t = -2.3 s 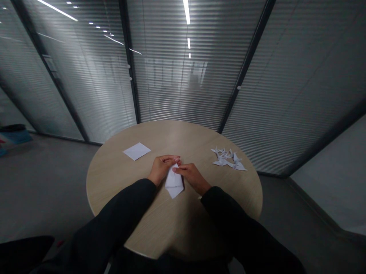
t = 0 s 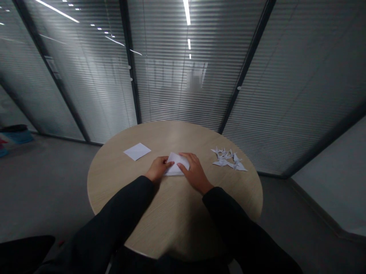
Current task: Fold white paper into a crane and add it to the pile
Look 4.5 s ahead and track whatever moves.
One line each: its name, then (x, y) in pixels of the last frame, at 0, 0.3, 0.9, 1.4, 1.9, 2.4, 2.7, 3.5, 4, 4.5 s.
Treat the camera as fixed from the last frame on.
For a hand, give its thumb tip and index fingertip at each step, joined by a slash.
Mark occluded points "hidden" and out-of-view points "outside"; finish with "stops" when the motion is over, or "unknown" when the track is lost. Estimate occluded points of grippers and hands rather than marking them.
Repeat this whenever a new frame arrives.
partly folded white paper: (176, 164) (173, 161) (173, 156) (173, 154) (171, 156) (170, 153) (171, 151) (177, 152) (177, 154) (181, 155)
left hand: (176, 163)/(175, 165) (174, 159)/(173, 160) (169, 154)/(169, 154) (171, 155)/(170, 155) (170, 156)/(170, 154) (171, 156)/(171, 152) (171, 155)/(171, 150) (181, 159)/(181, 154) (180, 163)/(179, 156) (178, 159)/(175, 153)
right hand: (179, 164)/(178, 155) (174, 172)/(170, 165) (184, 163)/(179, 163) (173, 171)/(171, 171) (172, 172)/(170, 172) (173, 170)/(170, 169) (178, 163)/(177, 164) (184, 159)/(184, 160) (181, 160)/(189, 150) (181, 161)/(181, 161)

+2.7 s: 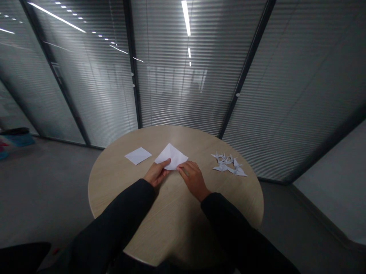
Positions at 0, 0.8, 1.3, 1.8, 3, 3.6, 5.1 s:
partly folded white paper: (172, 157) (177, 158) (177, 160) (181, 161) (181, 165) stops
left hand: (171, 160)/(172, 156) (180, 165)/(181, 160) (180, 169)/(179, 162) (178, 165)/(175, 159) (174, 159)/(172, 159) (174, 159)/(172, 160) (170, 155)/(169, 159)
right hand: (178, 168)/(177, 169) (184, 164)/(184, 166) (181, 166)/(189, 156) (180, 166)/(181, 166) (178, 170)/(178, 170) stops

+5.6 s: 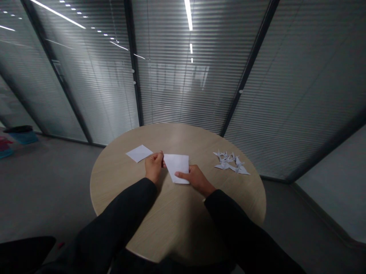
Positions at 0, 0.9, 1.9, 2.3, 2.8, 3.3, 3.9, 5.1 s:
left hand: (165, 149)/(164, 161) (170, 153)/(168, 161) (173, 154)/(171, 158) (172, 153)/(171, 159) (176, 157)/(173, 160) (177, 158)/(175, 162) (172, 154)/(171, 158) (173, 154)/(171, 158)

